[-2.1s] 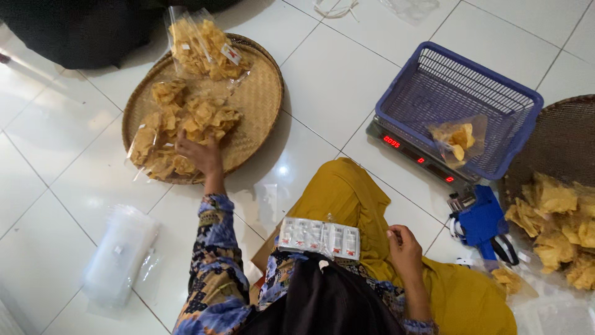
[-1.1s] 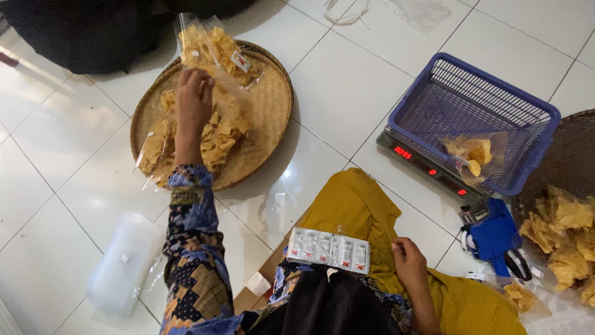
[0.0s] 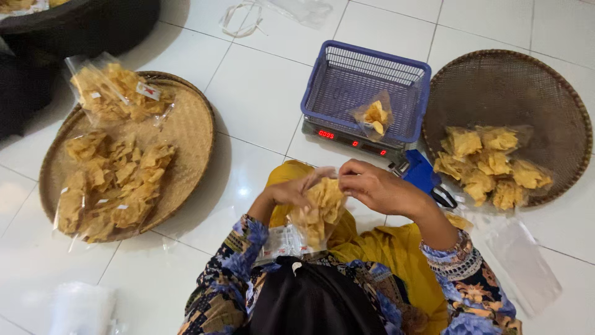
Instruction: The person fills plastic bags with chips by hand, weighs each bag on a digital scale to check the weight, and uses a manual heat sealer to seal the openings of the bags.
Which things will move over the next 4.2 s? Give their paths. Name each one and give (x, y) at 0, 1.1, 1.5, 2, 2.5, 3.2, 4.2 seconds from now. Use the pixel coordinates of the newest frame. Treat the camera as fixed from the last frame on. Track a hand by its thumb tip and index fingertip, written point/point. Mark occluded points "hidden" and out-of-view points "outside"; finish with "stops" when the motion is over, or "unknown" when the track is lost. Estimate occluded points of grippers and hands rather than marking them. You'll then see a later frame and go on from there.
large clear bag of chips: (319, 210) (331, 218) (330, 222) (331, 222) (330, 221) (330, 219) (333, 223)
yellow chip: hidden (397, 132) (380, 114) (378, 109) (381, 114) (381, 113) hidden
left hand: (313, 211)/(332, 169) (322, 228)/(335, 192) (315, 236)/(331, 202) (316, 236)/(330, 206) (317, 234)/(330, 204) (316, 234)/(329, 203) (327, 236)/(337, 209)
right hand: (347, 196)/(342, 187) (409, 140)/(413, 135) (387, 115)/(390, 111) (383, 118)/(383, 115) (392, 127)/(390, 128) (381, 131)/(382, 130) (364, 204)/(360, 199)

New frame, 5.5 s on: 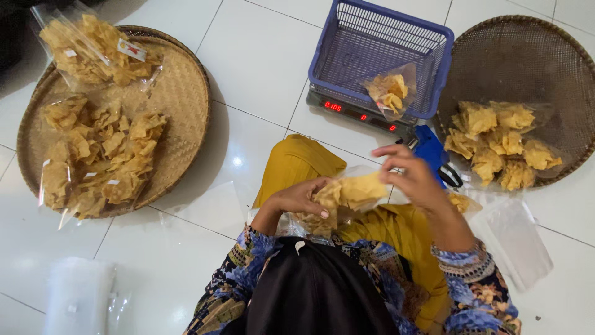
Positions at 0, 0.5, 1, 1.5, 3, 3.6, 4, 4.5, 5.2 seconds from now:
large clear bag of chips: (346, 197) (335, 195) (333, 195) (333, 196) (383, 218) (371, 223) (362, 236) (372, 230) (383, 214)
yellow chip: hidden (415, 103) (402, 98) hidden hidden hidden hidden hidden hidden
left hand: (327, 216)/(339, 184) (319, 212)/(327, 182) (319, 212)/(327, 183) (321, 212)/(329, 183) (361, 227)/(368, 198) (355, 237)/(365, 205) (351, 245)/(362, 215) (348, 238)/(357, 211) (352, 228)/(355, 200)
right hand: (382, 177)/(385, 180) (430, 111)/(432, 118) (413, 95)/(418, 97) (419, 99)/(424, 103) (404, 211)/(409, 209) (395, 228)/(398, 223) (374, 256)/(379, 254) (396, 242)/(399, 243) (422, 207)/(424, 209)

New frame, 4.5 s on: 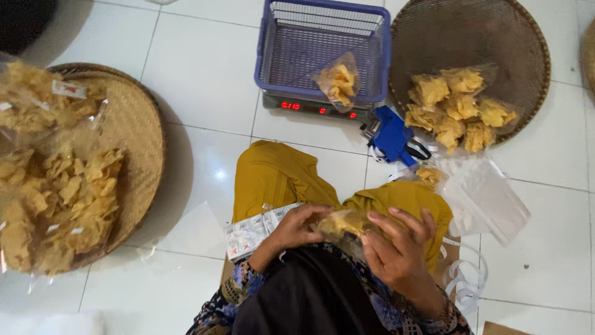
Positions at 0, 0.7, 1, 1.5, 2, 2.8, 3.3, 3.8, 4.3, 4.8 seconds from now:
large clear bag of chips: (346, 228) (354, 210) (344, 217) (346, 220) (338, 219) (330, 202) (329, 198) (334, 198) (343, 200) (376, 206)
yellow chip: hidden hidden hidden hidden hidden (363, 93) (348, 80) (353, 89) hidden hidden
left hand: (328, 239)/(332, 210) (330, 229)/(328, 199) (329, 232)/(331, 201) (328, 230)/(330, 207) (333, 236)/(333, 197) (317, 221)/(317, 188) (317, 218)/(316, 189) (319, 221)/(318, 191) (326, 222)/(327, 193) (356, 217)/(362, 191)
right hand: (367, 238)/(371, 238) (384, 199)/(387, 200) (349, 224)/(349, 215) (360, 215)/(354, 204) (355, 210)/(351, 198) (377, 98)/(380, 96) (360, 92)/(361, 90) (363, 89)/(366, 89) (383, 153)/(384, 128) (400, 221)/(397, 210)

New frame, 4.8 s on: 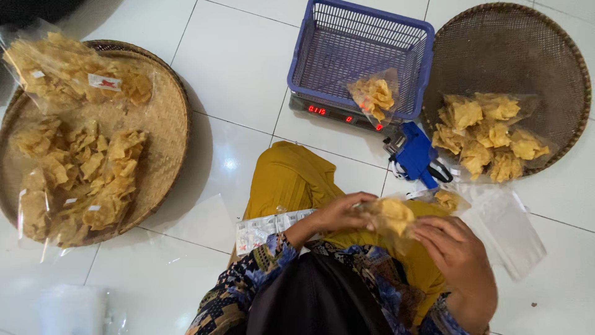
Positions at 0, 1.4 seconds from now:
large clear bag of chips: (392, 219) (351, 210)
left hand: (369, 227)/(378, 201) (335, 149)/(348, 148)
right hand: (416, 238)/(415, 226) (416, 85)/(416, 81)

